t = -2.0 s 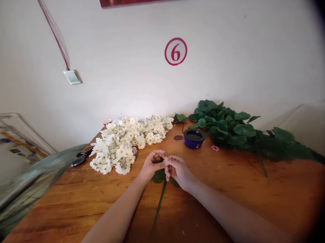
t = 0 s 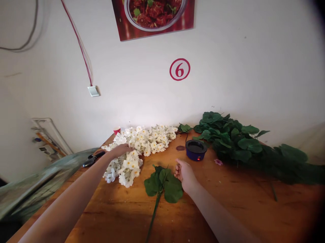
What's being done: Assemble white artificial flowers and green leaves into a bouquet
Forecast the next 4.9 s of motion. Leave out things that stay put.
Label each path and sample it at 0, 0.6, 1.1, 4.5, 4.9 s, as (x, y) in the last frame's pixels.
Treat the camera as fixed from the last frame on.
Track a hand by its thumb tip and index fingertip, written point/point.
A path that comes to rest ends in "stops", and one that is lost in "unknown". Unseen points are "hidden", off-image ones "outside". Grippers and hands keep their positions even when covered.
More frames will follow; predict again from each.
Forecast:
pile of white flowers: (136, 146) (136, 150) (139, 149) (137, 153) (139, 150)
left hand: (134, 149)/(132, 148) (133, 144)/(131, 139) (150, 134)/(144, 129) (130, 125)/(129, 126) (145, 116)/(145, 117)
right hand: (175, 159)/(177, 163) (171, 161)/(174, 167) (172, 162)/(173, 167) (167, 165)/(168, 173) (167, 164)/(167, 172)

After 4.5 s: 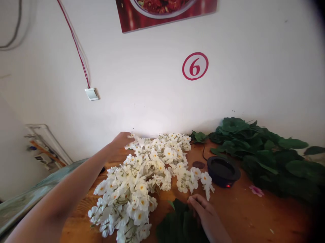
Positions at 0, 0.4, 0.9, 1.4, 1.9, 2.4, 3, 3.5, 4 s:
white flower sprig: hidden hidden hidden (139, 133) (164, 126) (166, 138) (163, 129) (159, 137) (159, 137)
left hand: (136, 136)/(134, 137) (155, 126)/(154, 126) unknown
right hand: (188, 197)/(191, 210) (190, 197)/(189, 208) (189, 195)/(188, 208) (190, 194)/(188, 208) (189, 195)/(187, 206) (191, 195)/(189, 207) (191, 194)/(191, 208) (191, 195)/(191, 209) (195, 201)/(191, 196)

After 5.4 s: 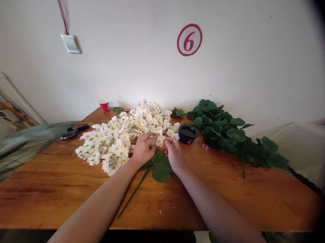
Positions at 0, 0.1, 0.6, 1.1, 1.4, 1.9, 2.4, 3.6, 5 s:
green leafy stem: (155, 164) (155, 164) (155, 164) (155, 164) (155, 164) (155, 164) (150, 131) (152, 131) (153, 135)
white flower sprig: (160, 140) (160, 140) (171, 145) (165, 152) (171, 142) (167, 141) hidden hidden hidden
left hand: (153, 144)/(160, 135) (152, 141)/(157, 132) (162, 150)/(170, 141) (168, 159)/(158, 151) (155, 139)/(150, 142) (155, 142)/(151, 149) (135, 124)/(138, 128) (148, 138)/(148, 141) (152, 135)/(150, 143)
right hand: (166, 141)/(165, 139) (168, 139)/(167, 135) (178, 134)/(170, 129) (167, 137)/(158, 139) (171, 135)/(172, 135) (172, 137)/(170, 137) (152, 150)/(148, 157) (156, 145)/(154, 152) (156, 147)/(160, 156)

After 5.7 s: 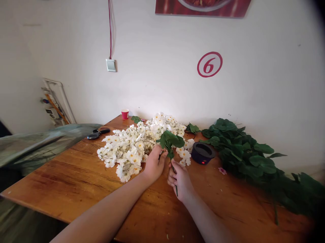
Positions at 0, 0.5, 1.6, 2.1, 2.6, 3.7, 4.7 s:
green leafy stem: (170, 144) (170, 143) (170, 145) (166, 146) (165, 146) (166, 145) (162, 139)
left hand: (164, 152)/(167, 152) (152, 142)/(164, 146) (162, 146)/(165, 155) (167, 149)/(162, 156) (166, 153)/(161, 160) (169, 154)/(165, 160) (164, 145)/(163, 148)
right hand: (172, 159)/(170, 166) (174, 157)/(173, 167) (173, 159)/(172, 168) (170, 160)/(169, 169) (169, 162)/(169, 172) (170, 158)/(171, 166) (166, 163)/(163, 166)

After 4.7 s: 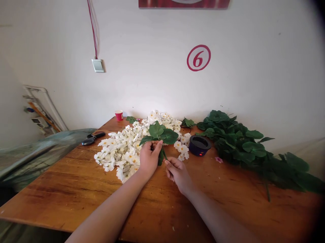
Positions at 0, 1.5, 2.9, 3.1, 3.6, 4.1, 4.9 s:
green leafy stem: (159, 137) (161, 136) (167, 145) (167, 145) (170, 145) (175, 140) (165, 140)
left hand: (162, 143)/(161, 146) (157, 142)/(158, 148) (164, 152)/(162, 158) (166, 154)/(163, 161) (168, 154)/(168, 160) (168, 153)/(168, 158) (163, 147)/(159, 156)
right hand: (166, 160)/(163, 163) (168, 158)/(165, 163) (166, 158)/(169, 165) (167, 158)/(166, 164) (169, 157)/(166, 158) (174, 153)/(171, 154) (167, 159)/(170, 161)

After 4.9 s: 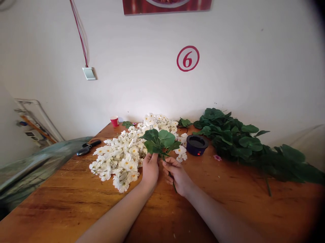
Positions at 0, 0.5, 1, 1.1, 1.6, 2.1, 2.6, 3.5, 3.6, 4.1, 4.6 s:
green leafy stem: (160, 144) (163, 146) (161, 148) (161, 148) (167, 143) (166, 147) (165, 148) (162, 147) (163, 146) (164, 145) (165, 143)
left hand: (158, 151)/(155, 161) (161, 151)/(157, 160) (159, 152)/(156, 160) (161, 152)/(156, 160) (166, 154)/(164, 160) (167, 158)/(165, 164) (170, 162)/(167, 167) unknown

